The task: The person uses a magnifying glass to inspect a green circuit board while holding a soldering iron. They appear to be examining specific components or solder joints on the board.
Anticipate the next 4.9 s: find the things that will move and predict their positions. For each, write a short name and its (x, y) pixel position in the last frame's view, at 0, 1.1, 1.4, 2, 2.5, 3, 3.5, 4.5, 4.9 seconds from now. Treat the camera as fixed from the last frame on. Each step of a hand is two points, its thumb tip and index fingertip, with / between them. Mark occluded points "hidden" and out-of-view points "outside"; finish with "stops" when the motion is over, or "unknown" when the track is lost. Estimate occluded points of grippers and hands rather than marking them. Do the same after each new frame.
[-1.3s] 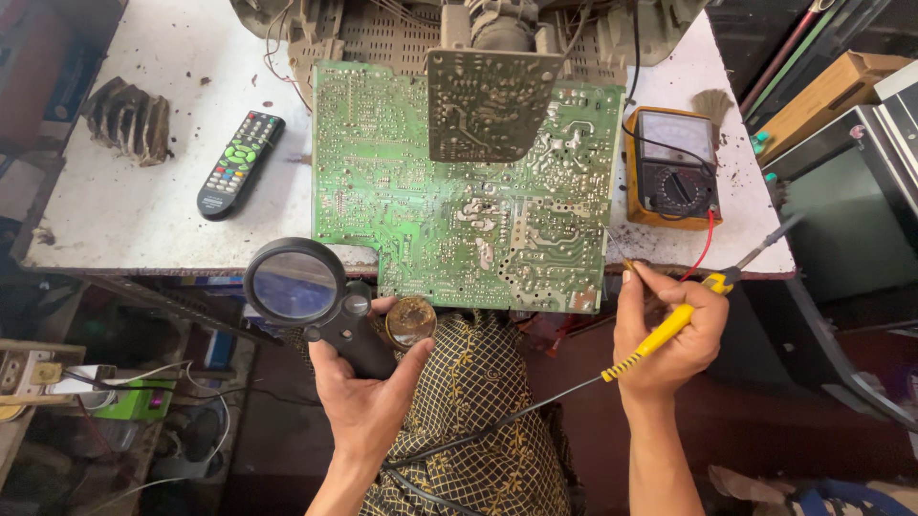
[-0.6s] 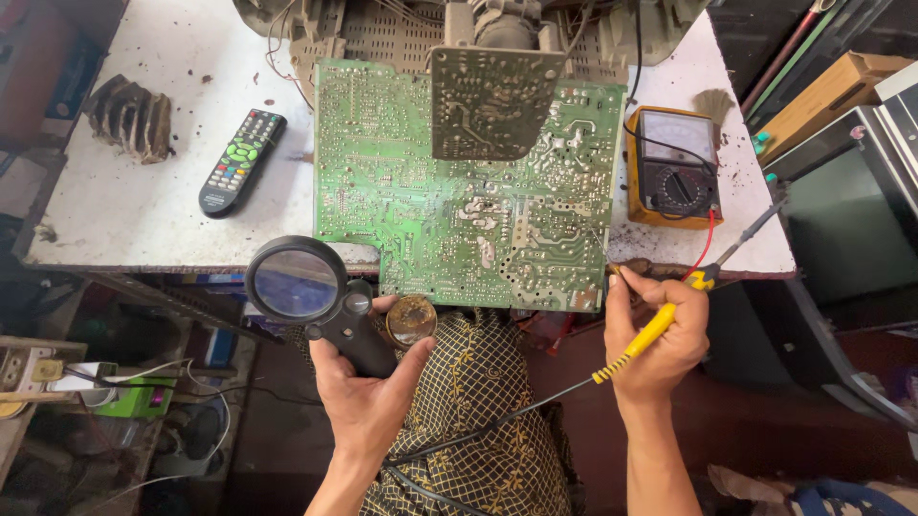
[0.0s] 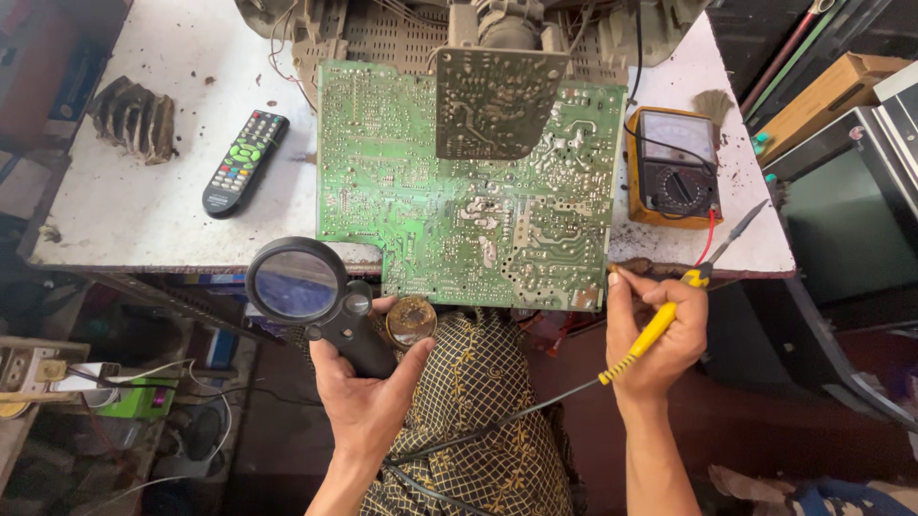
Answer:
black magnifying glass: (320, 304) (320, 305) (319, 305) (311, 303) (310, 304) (308, 305) (305, 307) (297, 304) (150, 283)
yellow-handled soldering iron: (676, 304) (666, 314) (664, 311) (669, 301) (672, 297) (666, 294) (687, 304) (666, 307) (782, 301)
small round flux tin: (410, 321) (411, 321) (411, 321) (405, 319) (404, 319) (402, 320) (399, 321) (394, 317) (270, 275)
small brown-handled pick tool: (612, 268) (610, 269) (610, 270) (609, 264) (607, 262) (601, 267) (622, 271) (604, 274) (723, 262)
left hand: (426, 343)/(368, 308) (427, 343)/(367, 308) (427, 343)/(367, 310) (422, 340)/(361, 307) (420, 341)/(360, 307) (420, 341)/(357, 307) (417, 342)/(355, 309) (411, 340)/(347, 306) (292, 281)/(199, 272)
right hand: (621, 277)/(653, 295) (610, 287)/(638, 296) (605, 286)/(635, 291) (609, 272)/(639, 286) (604, 270)/(637, 276) (601, 272)/(634, 280) (630, 277)/(661, 294) (617, 281)/(647, 300) (727, 272)/(746, 293)

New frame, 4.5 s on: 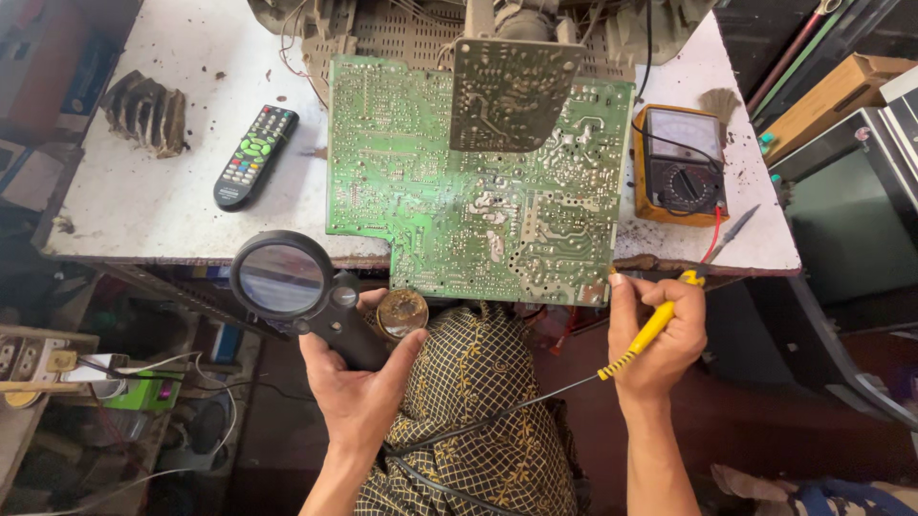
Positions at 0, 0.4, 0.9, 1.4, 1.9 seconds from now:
black magnifying glass: (306, 297) (161, 275) (226, 202) (432, 273) (585, 261)
yellow-handled soldering iron: (671, 304) (787, 299) (809, 268) (808, 352) (786, 367)
small round flux tin: (402, 311) (279, 268) (300, 229) stops
small brown-handled pick tool: (611, 269) (729, 259) (713, 233) stops
left hand: (418, 334)/(355, 300) (300, 275)/(209, 265) (314, 239)/(260, 230) (455, 331)/(446, 313) (579, 313)/(550, 304)
right hand: (622, 278)/(652, 297) (733, 270)/(751, 291) (762, 248)/(777, 262) (868, 392)/(808, 352) (814, 391)/(789, 370)

